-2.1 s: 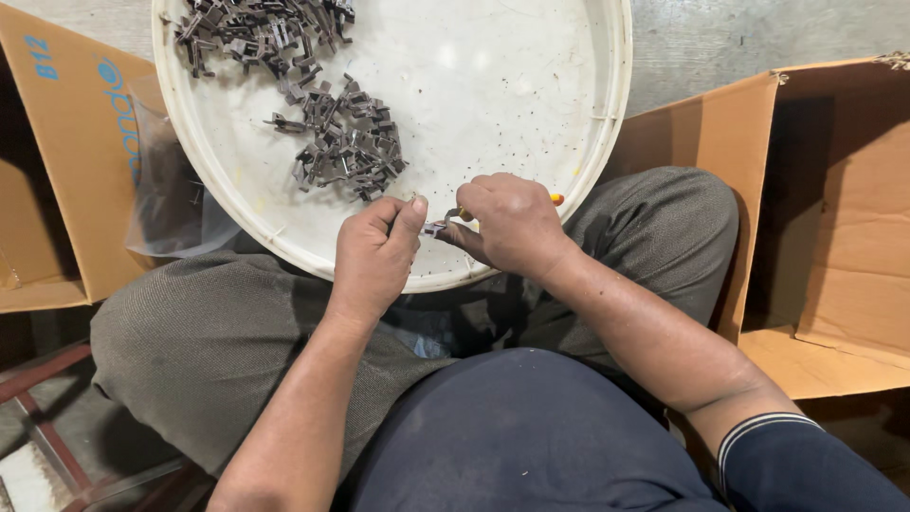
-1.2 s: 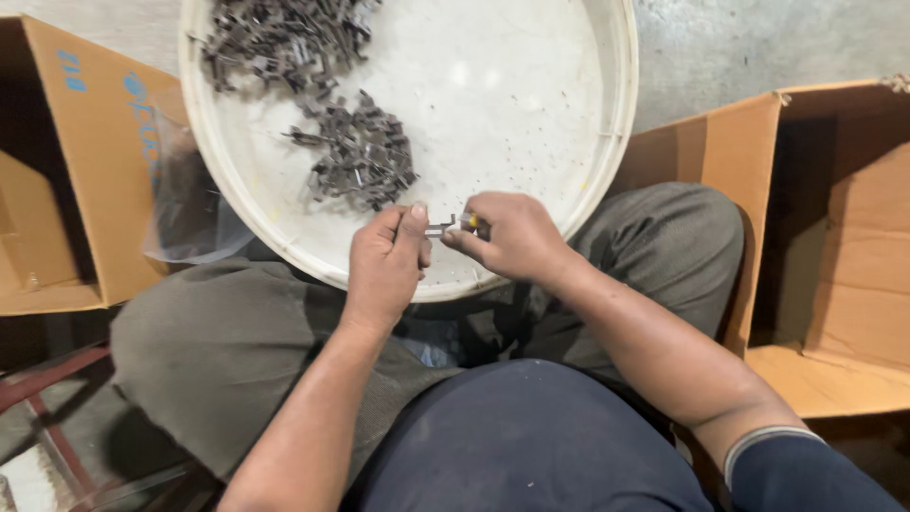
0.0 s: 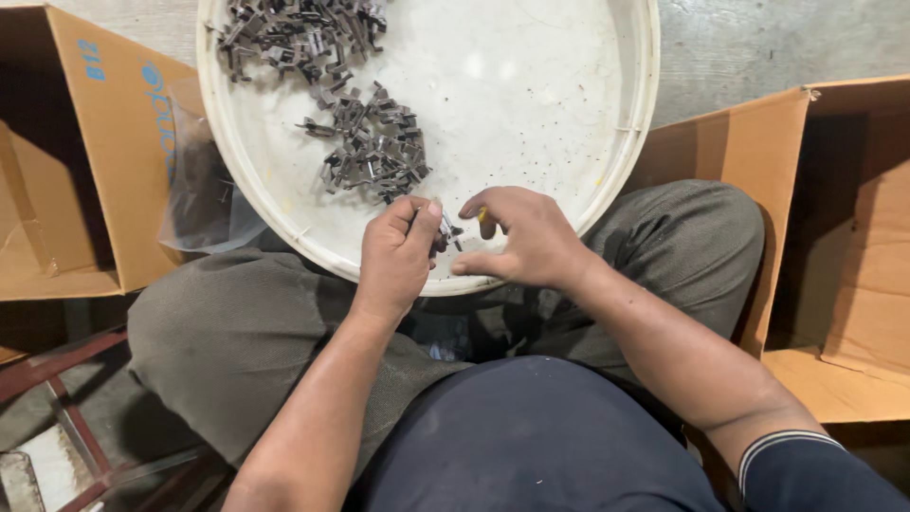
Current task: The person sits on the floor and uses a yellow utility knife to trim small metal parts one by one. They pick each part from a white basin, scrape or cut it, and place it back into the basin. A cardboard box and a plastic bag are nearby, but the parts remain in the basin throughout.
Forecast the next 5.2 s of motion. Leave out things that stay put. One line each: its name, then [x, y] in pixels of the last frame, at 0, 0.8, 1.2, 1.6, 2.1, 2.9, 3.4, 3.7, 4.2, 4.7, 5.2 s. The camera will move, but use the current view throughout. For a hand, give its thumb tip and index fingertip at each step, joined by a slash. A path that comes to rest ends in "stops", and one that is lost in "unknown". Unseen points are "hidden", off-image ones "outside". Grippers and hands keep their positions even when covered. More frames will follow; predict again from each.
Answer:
yellow utility knife: [483, 216] [471, 236] [473, 245] [492, 225] [475, 227] [471, 235] [466, 237] [475, 224] [481, 233] [481, 242] [478, 248]
small dark metal clip: [446, 233] [448, 244] [450, 243] [451, 244] [444, 237] [440, 236] [439, 240] [439, 232] [456, 242] [461, 251] [461, 251]
left hand: [434, 204]/[441, 224] [441, 213]/[445, 232] [439, 211]/[443, 231] [446, 216]/[448, 234] [435, 206]/[435, 228] [431, 204]/[433, 228] [431, 207]/[433, 230] [426, 206]/[432, 224] [437, 219]/[446, 221] [443, 223]/[450, 228] [444, 223]/[452, 229]
right hand: [456, 269]/[470, 217] [448, 273]/[484, 240] [448, 272]/[488, 250] [466, 246]/[471, 241] [475, 219]/[458, 216] [466, 245]/[453, 223] [465, 245]/[454, 231] [468, 225]/[454, 217] [457, 289]/[479, 235] [454, 291]/[489, 249] [455, 295]/[492, 258]

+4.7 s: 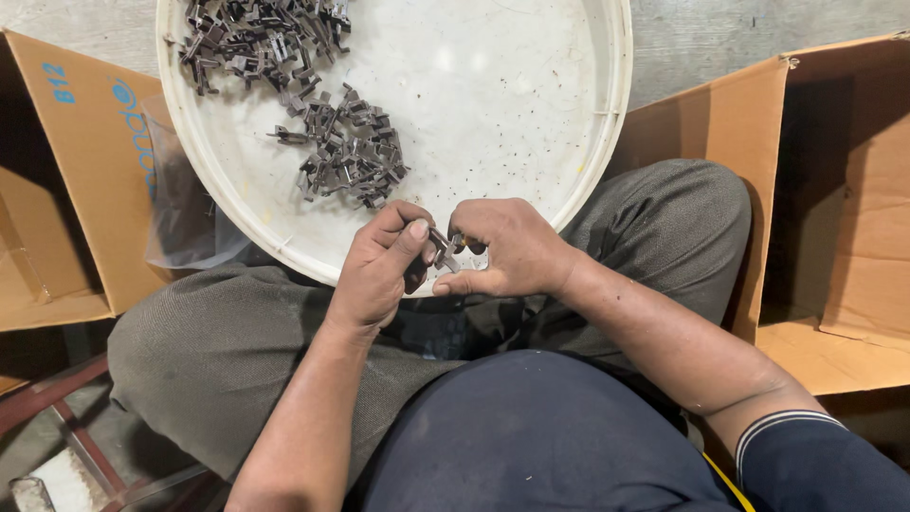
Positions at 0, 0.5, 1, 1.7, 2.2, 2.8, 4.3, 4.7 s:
yellow utility knife: [461, 240] [459, 246] [471, 223] [468, 224] [470, 229] [468, 231] [452, 200] [435, 149]
small dark metal clip: [442, 250] [442, 250] [440, 231] [448, 225] [451, 230] [452, 233] [364, 258] [318, 243]
left hand: [421, 224]/[430, 228] [422, 223]/[431, 229] [425, 224]/[437, 234] [430, 227]/[436, 242] [433, 230]/[438, 247] [434, 232]/[440, 249] [350, 212]/[345, 198] [297, 202]/[282, 194]
right hand: [437, 292]/[471, 246] [438, 296]/[475, 255] [438, 250]/[450, 223] [438, 253]/[480, 232] [440, 256]/[479, 234] [440, 256]/[476, 240] [427, 216]/[422, 196] [416, 163]/[428, 144]

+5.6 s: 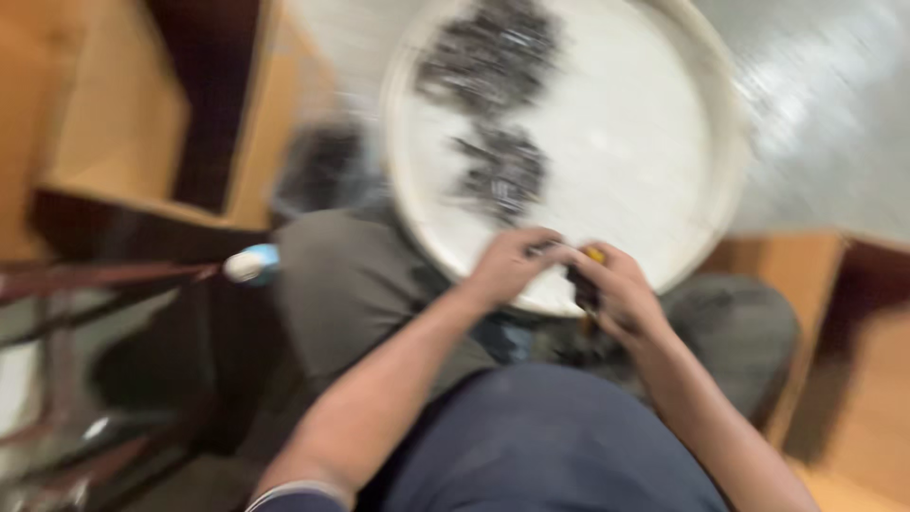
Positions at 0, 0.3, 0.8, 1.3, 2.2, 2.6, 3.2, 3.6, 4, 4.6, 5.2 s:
yellow utility knife: [593, 262] [711, 162] [556, 109] [573, 204] [609, 228] [664, 97] [620, 163] [604, 202] [580, 243] [585, 257] [592, 273]
small dark metal clip: [577, 279] [656, 135] hidden hidden hidden hidden hidden hidden hidden hidden hidden
small dark metal clip: hidden hidden hidden hidden [578, 200] [612, 74] hidden hidden hidden hidden hidden
small dark metal clip: hidden hidden hidden hidden hidden hidden [530, 201] [530, 201] [536, 238] [550, 247] [569, 257]
left hand: [564, 252]/[558, 239] [570, 254]/[562, 239] [515, 224]/[518, 183] [518, 211]/[506, 188] [532, 242]/[532, 228] [550, 267]/[564, 257] [539, 212]/[538, 198] [540, 210]/[537, 199] [539, 237]/[539, 236] [577, 220]/[584, 217] [558, 258]/[564, 247]
right hand: [571, 251]/[566, 256] [683, 148]/[682, 155] [534, 114]/[540, 107] [557, 209]/[569, 202] [578, 212]/[583, 195] [588, 91]/[614, 61] [599, 162]/[611, 153] [586, 209]/[597, 203] [564, 259]/[570, 254] [574, 273]/[579, 256] [561, 275]/[593, 278]

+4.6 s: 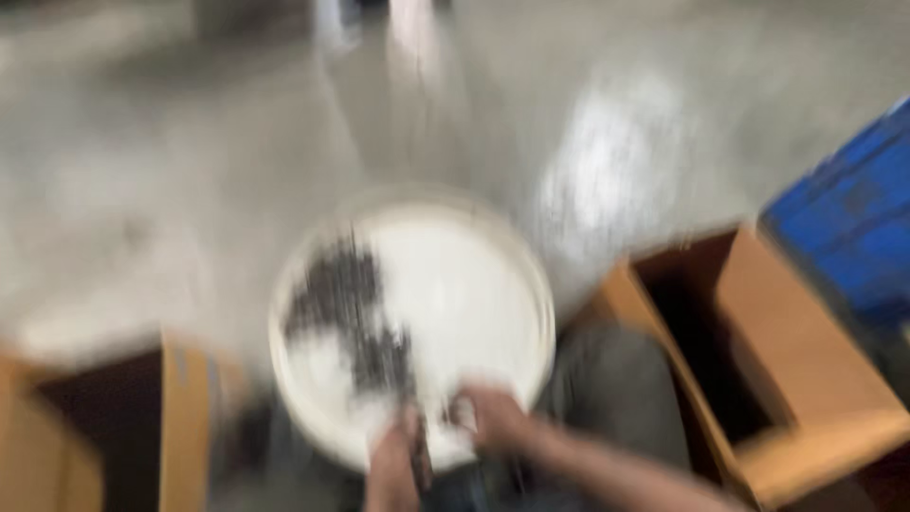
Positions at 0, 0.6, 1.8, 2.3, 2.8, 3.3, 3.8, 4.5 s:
yellow utility knife: [447, 393] [455, 402] [473, 385] [472, 388] [473, 389] [472, 389] [454, 391] [464, 377]
left hand: [419, 372]/[427, 364] [420, 411]/[423, 398] [425, 401]/[430, 396] [427, 403]/[431, 399] [423, 401]/[432, 400] [420, 401]/[432, 399] [415, 396]/[430, 414] [411, 400]/[421, 417]
right hand: [445, 411]/[442, 395] [433, 422]/[461, 405] [436, 406]/[466, 394] [436, 404]/[467, 395] [435, 404]/[467, 398] [435, 405]/[464, 394] [441, 401]/[451, 388] [443, 392]/[457, 395]

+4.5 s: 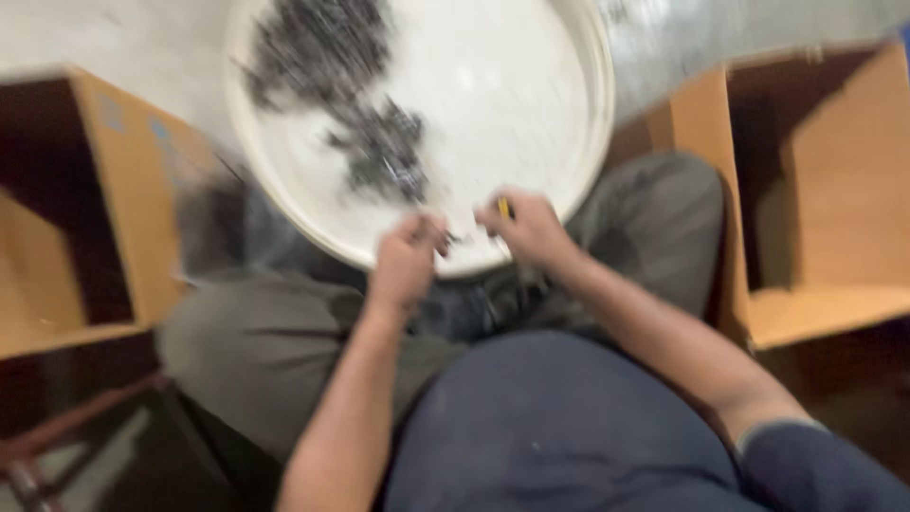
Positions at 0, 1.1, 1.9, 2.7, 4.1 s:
yellow utility knife: [505, 210] [496, 242] [496, 234] [505, 221] [483, 242]
small dark metal clip: [445, 238] [453, 249] [468, 249] [473, 235] [460, 246]
left hand: [439, 224]/[447, 244] [450, 220]/[449, 236] [468, 234]/[463, 240] [472, 235]/[471, 239] [456, 219]/[460, 225]
right hand: [478, 222]/[492, 229] [461, 258]/[487, 250] [485, 244]/[481, 246] [482, 215]/[482, 222] [458, 272]/[489, 245]

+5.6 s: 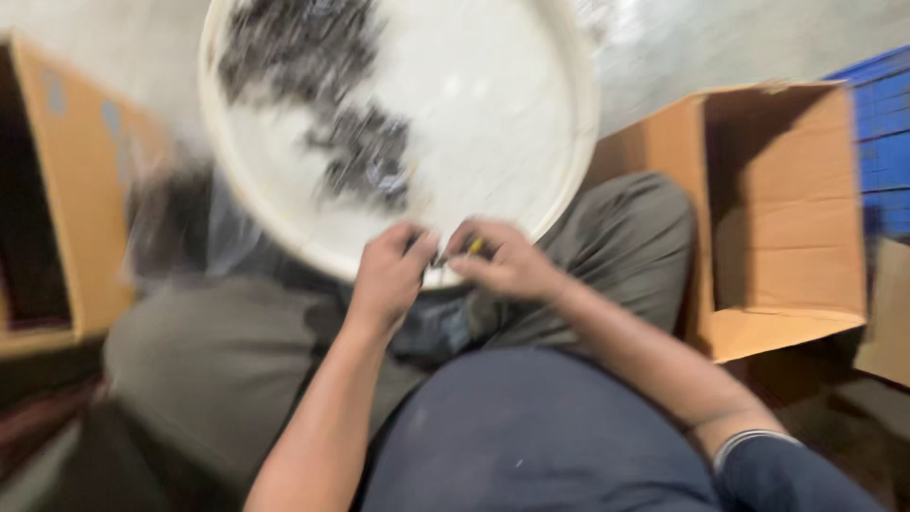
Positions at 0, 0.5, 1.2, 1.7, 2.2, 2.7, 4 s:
left hand: [432, 239]/[433, 248] [431, 235]/[433, 241] [425, 219]/[430, 227] [427, 221]/[431, 232] [428, 221]/[433, 231] [427, 222]/[432, 223] [440, 234]/[444, 233]
right hand: [449, 267]/[448, 258] [465, 254]/[454, 241] [456, 256]/[441, 236] [458, 260]/[443, 242] [461, 241]/[448, 230] [473, 235]/[458, 231] [451, 298]/[485, 266]

